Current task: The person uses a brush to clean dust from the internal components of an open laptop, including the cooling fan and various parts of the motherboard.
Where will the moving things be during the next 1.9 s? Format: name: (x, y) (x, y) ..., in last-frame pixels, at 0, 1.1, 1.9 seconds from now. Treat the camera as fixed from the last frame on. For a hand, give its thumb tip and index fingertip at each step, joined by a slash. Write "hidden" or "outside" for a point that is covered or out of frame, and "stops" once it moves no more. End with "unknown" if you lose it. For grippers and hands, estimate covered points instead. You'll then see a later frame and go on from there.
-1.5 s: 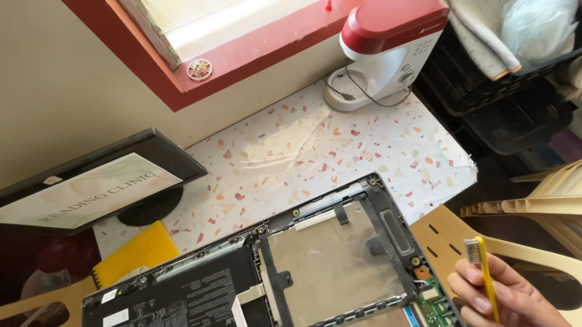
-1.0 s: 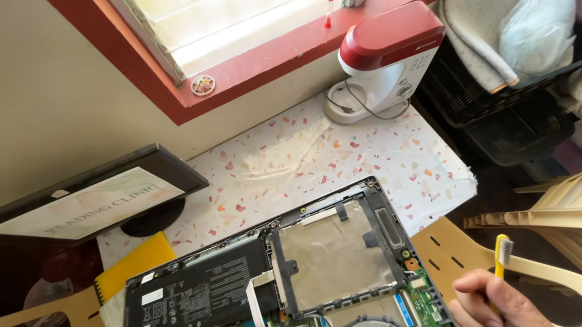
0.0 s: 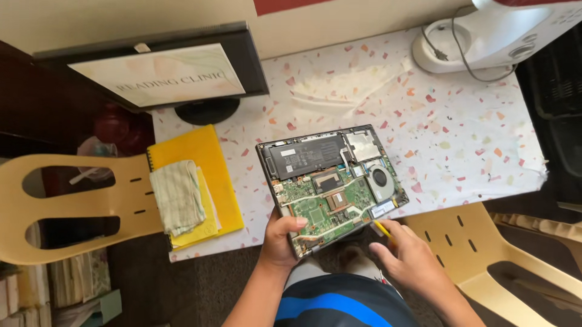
yellow toothbrush: (387, 233) (385, 247) (358, 253)
left hand: (302, 222)/(301, 191) (302, 216)/(305, 209) (291, 237)/(302, 235)
right hand: (376, 245)/(375, 227) (380, 251)/(373, 246) (379, 263)/(360, 249)

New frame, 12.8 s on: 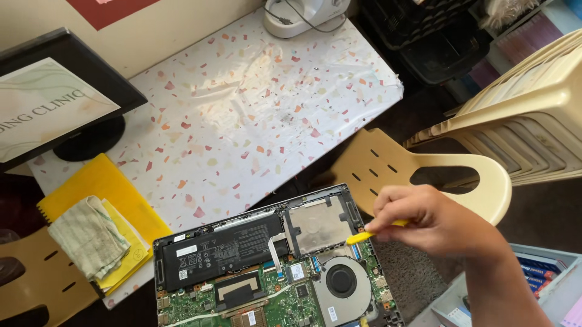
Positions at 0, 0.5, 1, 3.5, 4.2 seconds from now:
open laptop with exposed motherboard: hidden hidden (244, 231) (266, 149) (264, 146)
yellow toothbrush: (380, 230) (365, 197) hidden (347, 203) (329, 170)
right hand: (378, 225)/(367, 221) (384, 217)/(371, 211) (346, 279)/(339, 259) (349, 207)/(347, 203) (331, 175)/(327, 170)

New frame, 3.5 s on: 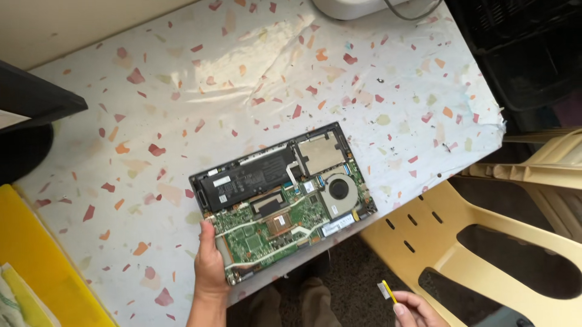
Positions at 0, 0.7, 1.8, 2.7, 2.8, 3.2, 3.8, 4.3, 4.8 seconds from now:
yellow toothbrush: (393, 298) (379, 256) (381, 281) (354, 205) (353, 205) (351, 202) (349, 200) stops
left hand: (202, 222)/(234, 219) (213, 217)/(216, 239) (456, 253)/(436, 248) (323, 193)/(325, 186) (327, 190)/(321, 180) (330, 188)/(311, 171) stops
right hand: (395, 306)/(392, 295) (382, 268)/(376, 254) (389, 285)/(384, 273) (361, 207)/(348, 200) (359, 206)/(347, 200) (361, 205)/(345, 200) (359, 203)/(342, 200) (359, 198)/(345, 196) (357, 197)/(342, 195)

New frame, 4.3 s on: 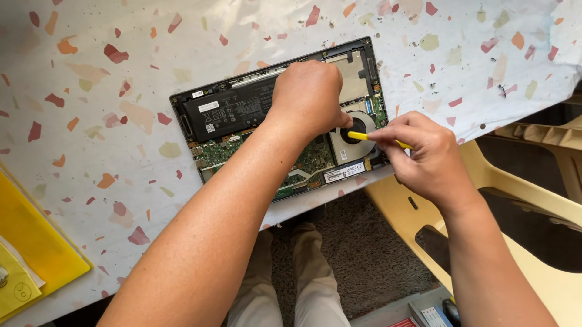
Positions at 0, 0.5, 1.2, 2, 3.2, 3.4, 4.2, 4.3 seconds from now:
yellow toothbrush: (376, 139) (372, 140) (373, 147) (372, 141) (390, 142) (383, 149) (377, 145) (379, 145)
right hand: (386, 143)/(369, 138) (382, 141)/(364, 137) (377, 146)/(365, 141) (382, 145)/(368, 139) (392, 144)/(381, 136) (390, 151)/(373, 144) stops

